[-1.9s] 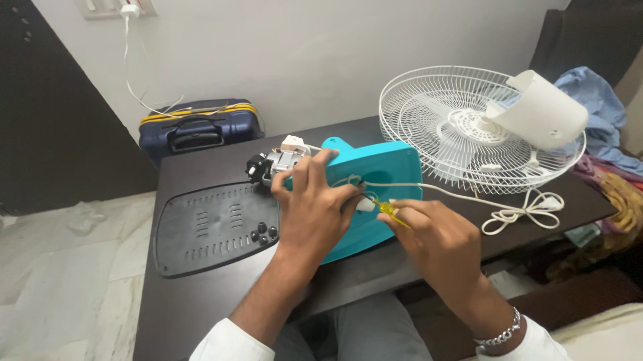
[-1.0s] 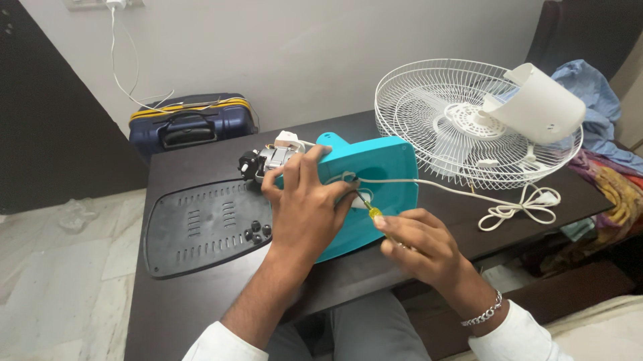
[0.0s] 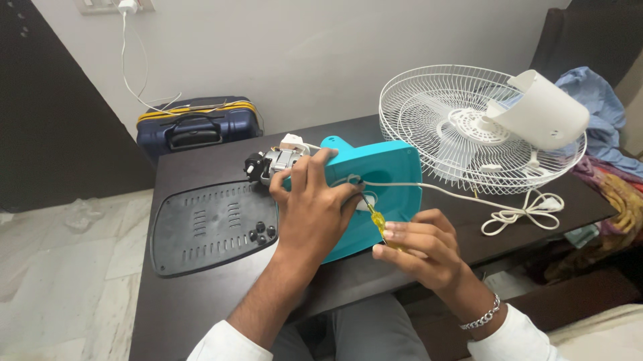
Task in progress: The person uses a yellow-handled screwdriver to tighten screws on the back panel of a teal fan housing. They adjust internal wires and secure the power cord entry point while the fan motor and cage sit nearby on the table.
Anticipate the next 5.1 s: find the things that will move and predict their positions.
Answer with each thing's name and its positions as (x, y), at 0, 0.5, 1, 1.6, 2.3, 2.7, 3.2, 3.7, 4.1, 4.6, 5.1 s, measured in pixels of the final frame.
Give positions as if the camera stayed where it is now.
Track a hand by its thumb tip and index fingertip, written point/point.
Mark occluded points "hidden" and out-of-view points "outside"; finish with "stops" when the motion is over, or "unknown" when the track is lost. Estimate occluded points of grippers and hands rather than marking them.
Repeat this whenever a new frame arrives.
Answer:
right hand: (377, 247)/(380, 247) (374, 248)/(382, 241) (382, 250)/(388, 235) (373, 257)/(382, 245) (382, 243)/(381, 235) (386, 241)/(385, 240) (375, 246)/(376, 247) (378, 240)/(382, 235) (374, 254)/(381, 245) (382, 250)/(382, 246) (382, 242)/(395, 229)

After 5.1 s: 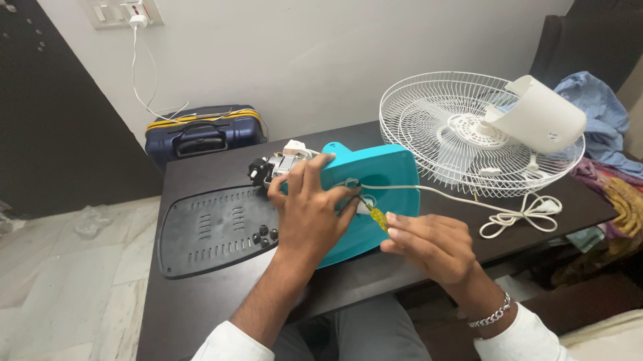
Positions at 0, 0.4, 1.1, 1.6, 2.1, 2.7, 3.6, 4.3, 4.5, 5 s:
right hand: (380, 242)/(393, 228) (385, 235)/(389, 225) (368, 242)/(365, 238) (377, 238)/(379, 231) (381, 242)/(377, 240) (382, 237)/(385, 237) (377, 244)/(376, 247) (379, 237)/(379, 238) (383, 241)/(383, 239) (376, 235)/(379, 233)

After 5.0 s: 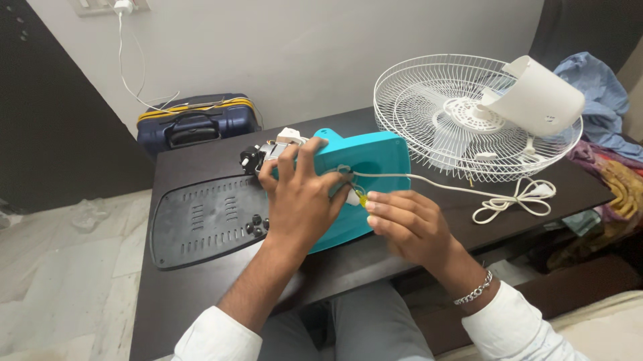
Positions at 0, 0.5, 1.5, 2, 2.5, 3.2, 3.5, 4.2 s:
yellow-handled screwdriver: (364, 201) (363, 204) (370, 197) (365, 206) (371, 199) (368, 212) (369, 216) (365, 209)
right hand: (368, 222)/(370, 219) (364, 232)/(370, 228) (365, 210)/(374, 199) (358, 233)/(363, 213) (369, 223)/(369, 190) (374, 235)/(368, 230) (369, 239)/(377, 224) (365, 231)/(371, 215)

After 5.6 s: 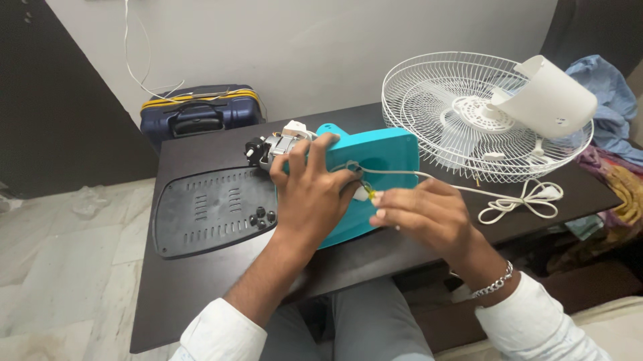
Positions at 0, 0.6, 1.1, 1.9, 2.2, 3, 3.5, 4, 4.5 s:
yellow-handled screwdriver: (374, 197) (370, 195) (374, 191) (368, 202) (372, 196) (375, 195) (372, 198) (376, 207) (490, 203)
left hand: (357, 184)/(350, 178) (358, 185)/(347, 178) (359, 184)/(355, 180) (359, 182)/(352, 179) (357, 181)/(353, 178) (360, 183)/(353, 174) (359, 184)/(351, 177) (365, 190)/(359, 181) (308, 179)/(297, 144)
right hand: (379, 217)/(384, 213) (383, 222)/(378, 222) (395, 216)/(390, 205) (376, 230)/(368, 232) (374, 224)/(381, 220) (384, 214)/(381, 216) (383, 221)/(381, 222) (371, 232)/(396, 223) (472, 203)/(480, 196)

